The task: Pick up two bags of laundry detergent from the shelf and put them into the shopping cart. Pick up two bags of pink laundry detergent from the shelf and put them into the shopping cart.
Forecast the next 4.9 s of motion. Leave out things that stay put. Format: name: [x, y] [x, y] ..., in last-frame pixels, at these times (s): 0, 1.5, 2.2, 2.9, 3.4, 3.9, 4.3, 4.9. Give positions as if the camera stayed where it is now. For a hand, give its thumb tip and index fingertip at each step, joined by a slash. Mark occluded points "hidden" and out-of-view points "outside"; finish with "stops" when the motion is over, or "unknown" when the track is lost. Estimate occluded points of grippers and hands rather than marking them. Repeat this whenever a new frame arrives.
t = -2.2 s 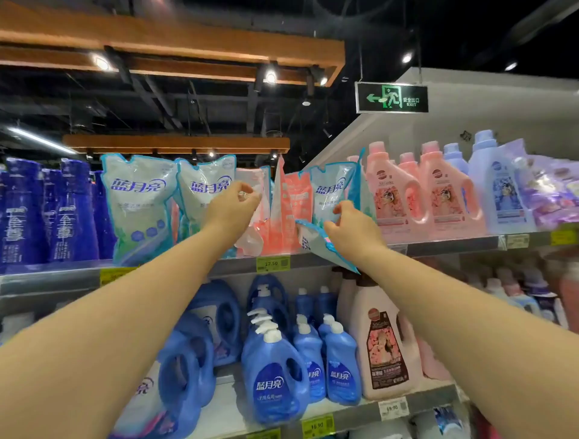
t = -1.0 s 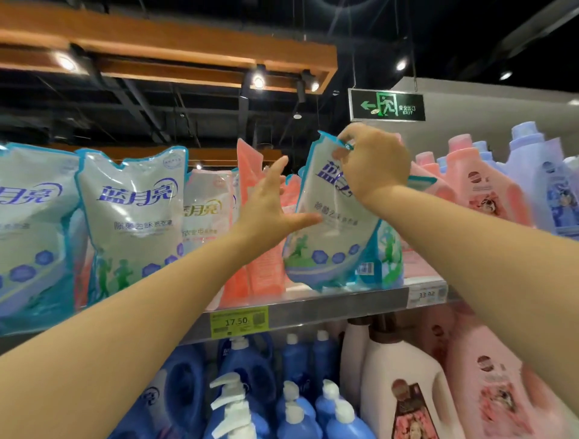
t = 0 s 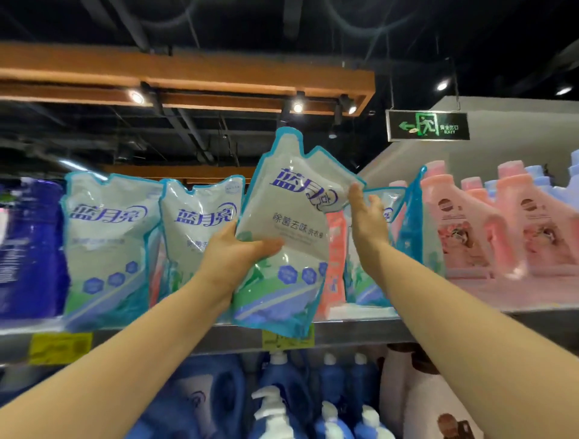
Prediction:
white and teal detergent pouch: [289, 235] [376, 250] hidden hidden hidden hidden hidden hidden
left hand: [280, 246]/[273, 226] [367, 261]/[354, 244] unknown
right hand: [353, 181]/[364, 193] [462, 267]/[487, 234] unknown

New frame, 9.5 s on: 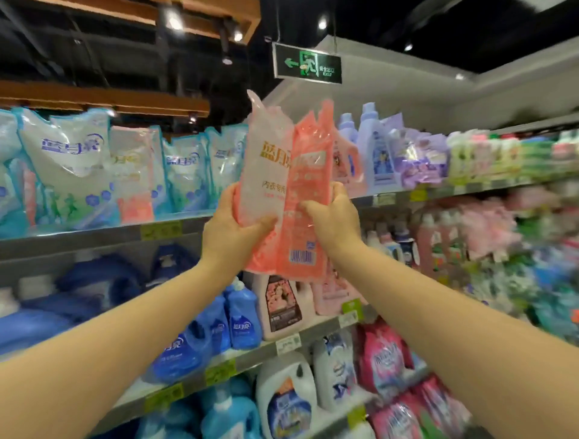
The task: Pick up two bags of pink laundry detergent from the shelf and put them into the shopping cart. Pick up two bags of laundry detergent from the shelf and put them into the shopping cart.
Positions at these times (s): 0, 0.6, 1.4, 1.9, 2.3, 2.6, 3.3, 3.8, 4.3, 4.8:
pink detergent pouch: [264, 186] outside outside outside outside stops
pink detergent pouch: [308, 195] outside outside outside outside stops
left hand: [276, 214]/[248, 184] outside/[578, 350] outside outside outside outside [339, 266]/[341, 279] [94, 187]/[89, 187] [81, 175]/[33, 139] [93, 174]/[23, 145]
right hand: [302, 199]/[311, 188] outside outside outside outside outside [343, 272]/[344, 293] [146, 197]/[143, 206] [110, 176]/[139, 152] [114, 186]/[158, 172]

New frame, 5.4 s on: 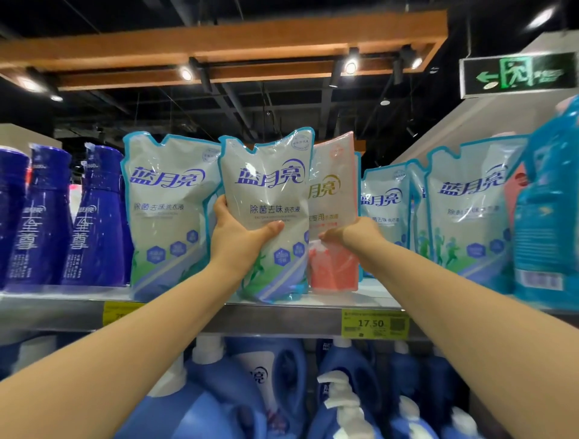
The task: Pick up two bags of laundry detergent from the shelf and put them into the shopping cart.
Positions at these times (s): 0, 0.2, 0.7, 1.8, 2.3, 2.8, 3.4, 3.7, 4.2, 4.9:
white and teal detergent pouch: [268, 215] [276, 205] [343, 131] hidden hidden hidden hidden hidden hidden hidden
pink detergent pouch: [333, 214] [354, 194] [471, 111] hidden hidden hidden hidden hidden hidden hidden
left hand: [280, 220]/[235, 191] [288, 214]/[244, 182] [355, 153]/[287, 112] unknown
right hand: [317, 237]/[329, 231] [332, 214]/[344, 208] [433, 160]/[443, 150] unknown

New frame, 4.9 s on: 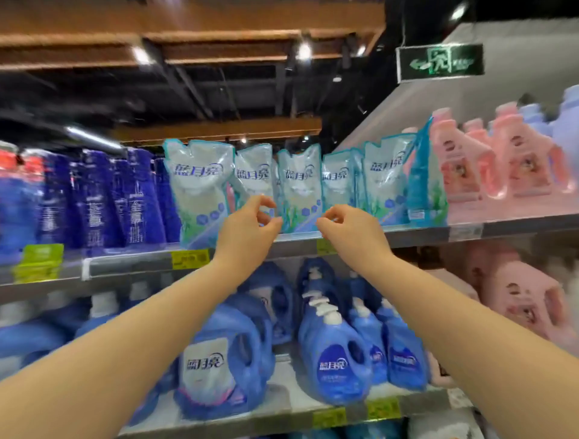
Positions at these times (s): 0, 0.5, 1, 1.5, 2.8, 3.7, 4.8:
white and teal detergent pouch: [200, 193] [200, 193] [200, 193] [201, 196] [446, 152] hidden hidden
white and teal detergent pouch: [254, 186] [254, 186] [254, 186] [255, 193] [549, 149] hidden hidden
left hand: [278, 214]/[275, 203] [236, 198]/[203, 167] [223, 201]/[173, 169] [213, 201]/[175, 170] [446, 165]/[404, 121] unknown
right hand: [320, 220]/[318, 225] [266, 203]/[284, 185] [236, 207]/[271, 178] [252, 207]/[279, 174] [513, 166]/[578, 108] unknown

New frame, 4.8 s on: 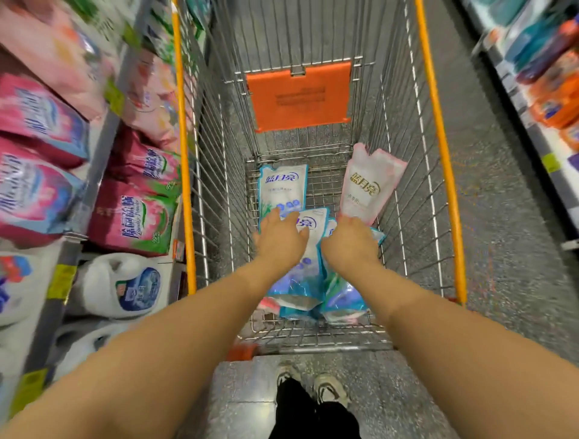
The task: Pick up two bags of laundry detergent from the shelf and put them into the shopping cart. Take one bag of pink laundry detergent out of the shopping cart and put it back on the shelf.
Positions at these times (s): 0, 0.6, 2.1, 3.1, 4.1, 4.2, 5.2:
white and teal detergent pouch: [300, 261] outside hidden hidden hidden hidden hidden
white and teal detergent pouch: [346, 273] [347, 289] stops

